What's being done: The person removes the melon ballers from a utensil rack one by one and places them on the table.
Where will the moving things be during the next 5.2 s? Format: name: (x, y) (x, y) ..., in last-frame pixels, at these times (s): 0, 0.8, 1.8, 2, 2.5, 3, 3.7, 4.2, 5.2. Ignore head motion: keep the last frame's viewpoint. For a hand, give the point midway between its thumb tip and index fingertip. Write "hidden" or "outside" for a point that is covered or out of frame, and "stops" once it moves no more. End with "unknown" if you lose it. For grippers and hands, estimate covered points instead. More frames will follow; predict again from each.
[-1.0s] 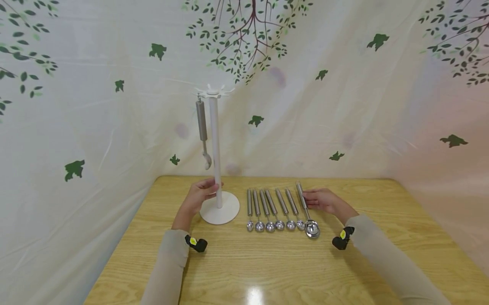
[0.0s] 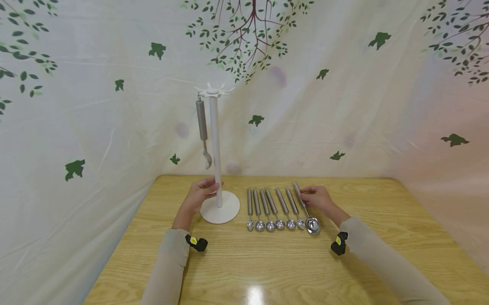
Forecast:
right hand: (300, 195) (299, 196) (300, 196) (300, 196) (300, 196) (300, 196) (301, 194) (295, 181) (239, 140)

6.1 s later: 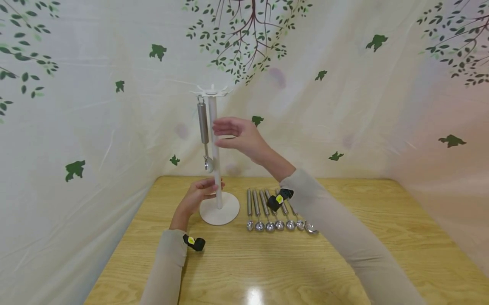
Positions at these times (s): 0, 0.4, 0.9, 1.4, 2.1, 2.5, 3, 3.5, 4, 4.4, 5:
large steel melon baller scoop: (204, 137) (204, 137) (203, 137) (200, 138) (199, 140) (199, 141) (200, 142) (198, 140) (196, 140) (207, 148) (235, 168)
right hand: (215, 133) (212, 133) (208, 133) (204, 133) (203, 134) (200, 134) (200, 133) (198, 131) (196, 132) (207, 141) (237, 161)

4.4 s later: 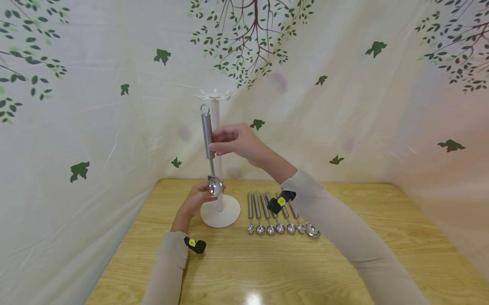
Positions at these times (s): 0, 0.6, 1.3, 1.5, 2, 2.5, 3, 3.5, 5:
large steel melon baller scoop: (209, 151) (237, 170) (276, 182) (286, 185) (313, 192) (323, 201) (322, 206) (320, 208) (316, 209)
right hand: (210, 144) (239, 163) (276, 174) (288, 177) (313, 183) (324, 191) (322, 198) (318, 198) (313, 199)

